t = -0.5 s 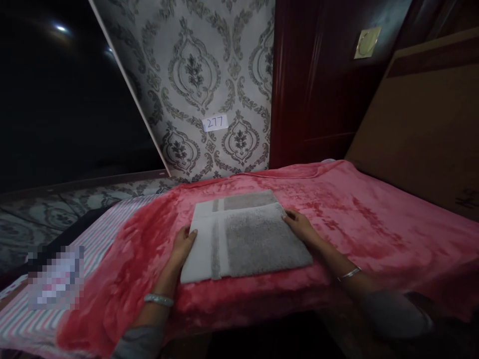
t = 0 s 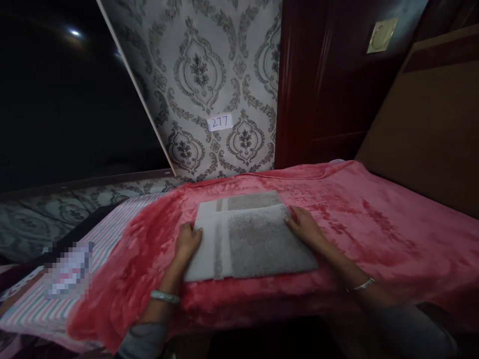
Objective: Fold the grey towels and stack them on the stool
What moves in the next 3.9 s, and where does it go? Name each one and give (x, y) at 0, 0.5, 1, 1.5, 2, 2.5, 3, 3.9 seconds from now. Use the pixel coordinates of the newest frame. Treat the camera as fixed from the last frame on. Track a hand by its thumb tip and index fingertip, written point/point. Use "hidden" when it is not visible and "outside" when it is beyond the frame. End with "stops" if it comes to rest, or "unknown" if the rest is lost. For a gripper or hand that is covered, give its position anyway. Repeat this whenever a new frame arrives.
left hand: (201, 227)/(198, 223) (238, 237)/(235, 219) (209, 226)/(207, 214) (242, 237)/(240, 218) (213, 226)/(211, 215) (238, 251)/(232, 229) (224, 260)/(220, 238) (219, 222)/(215, 211)
right hand: (284, 218)/(282, 209) (255, 231)/(254, 215) (273, 219)/(275, 205) (248, 230)/(246, 213) (269, 220)/(270, 206) (259, 245)/(258, 224) (284, 247)/(283, 225) (258, 214)/(261, 202)

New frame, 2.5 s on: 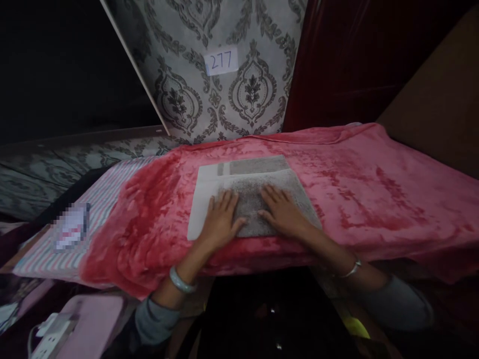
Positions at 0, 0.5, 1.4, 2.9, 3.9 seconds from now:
left hand: (239, 215)/(233, 194) (224, 223)/(219, 203) (218, 187)/(213, 176) (214, 174)/(211, 167) (201, 182)/(199, 181)
right hand: (260, 210)/(260, 189) (285, 212)/(286, 191) (260, 180)/(264, 168) (263, 165)/(268, 158) (282, 170)/(280, 165)

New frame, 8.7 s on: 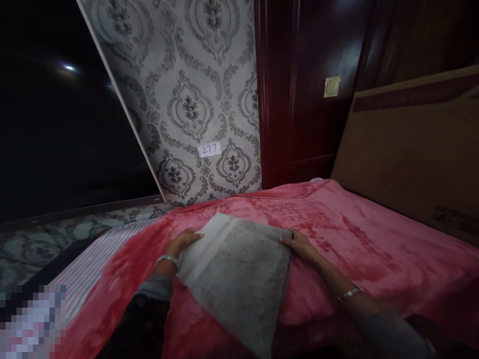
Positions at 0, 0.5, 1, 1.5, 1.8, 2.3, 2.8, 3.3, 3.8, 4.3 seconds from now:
grey towel with pale striped border: (238, 269) (235, 259) (253, 265) (252, 267) (249, 267) (255, 265) (254, 258) stops
left hand: (205, 236)/(198, 236) (207, 202)/(205, 198) (240, 230)/(237, 221) (215, 244)/(210, 235) unknown
right hand: (279, 238)/(281, 235) (297, 247)/(295, 243) (301, 253)/(299, 255) (288, 249)/(286, 251) (267, 230)/(270, 234) (275, 231)/(275, 232) (292, 251)/(291, 248) (261, 271)/(257, 251) (283, 274)/(277, 254) (264, 237)/(257, 225)

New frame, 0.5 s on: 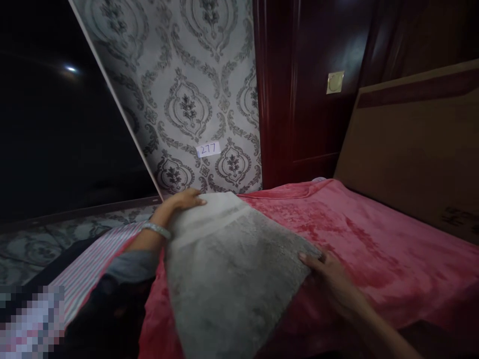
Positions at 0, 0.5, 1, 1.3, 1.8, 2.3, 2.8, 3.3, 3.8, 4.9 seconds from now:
grey towel with pale striped border: (232, 264) (251, 270) (251, 271) (248, 271) (254, 269) (253, 262) stops
left hand: (204, 204)/(203, 200) (239, 232)/(237, 223) (214, 247)/(209, 237) unknown
right hand: (297, 253)/(294, 248) (302, 258)/(299, 259) (288, 253)/(286, 254) (266, 232)/(270, 236) (275, 234)/(275, 234) (292, 255)/(291, 252) (260, 276)/(256, 254) (283, 279)/(276, 258) (263, 239)/(256, 227) (284, 319)/(267, 294)

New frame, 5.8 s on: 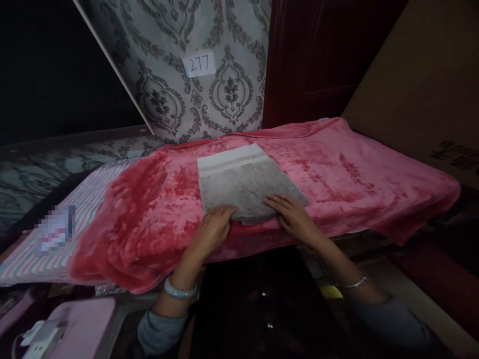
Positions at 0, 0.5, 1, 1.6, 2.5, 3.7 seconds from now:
left hand: (223, 221)/(239, 209) (232, 217)/(238, 213) (253, 216)/(252, 197) (232, 195)/(226, 183) (221, 179)/(212, 171) (220, 180)/(212, 171)
right hand: (280, 215)/(263, 201) (290, 198)/(276, 188) (260, 203)/(253, 189) (259, 181)/(253, 171) (263, 166)/(265, 156) (266, 205)/(269, 203)

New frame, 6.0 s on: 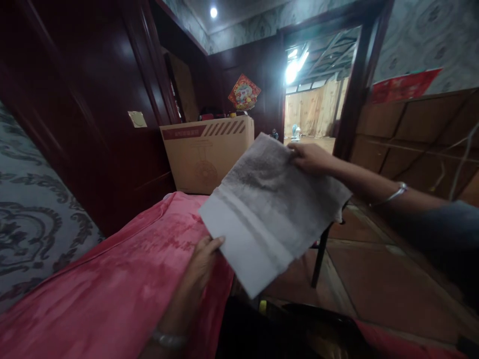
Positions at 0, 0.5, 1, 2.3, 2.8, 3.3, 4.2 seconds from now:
grey towel with pale striped border: (268, 207) (317, 164) (307, 191) (306, 196) stops
left hand: (227, 237)/(227, 235) (316, 210)/(304, 214) (319, 210)/(313, 214) (300, 183)/(291, 169) (303, 187)/(291, 176) (301, 187)/(290, 175) (289, 192)/(274, 177)
right hand: (293, 162)/(283, 154) (313, 114)/(306, 107) (295, 157)/(288, 153) (300, 180)/(294, 168) (315, 181)/(313, 174) (299, 169)/(293, 167) (308, 174)/(308, 176)

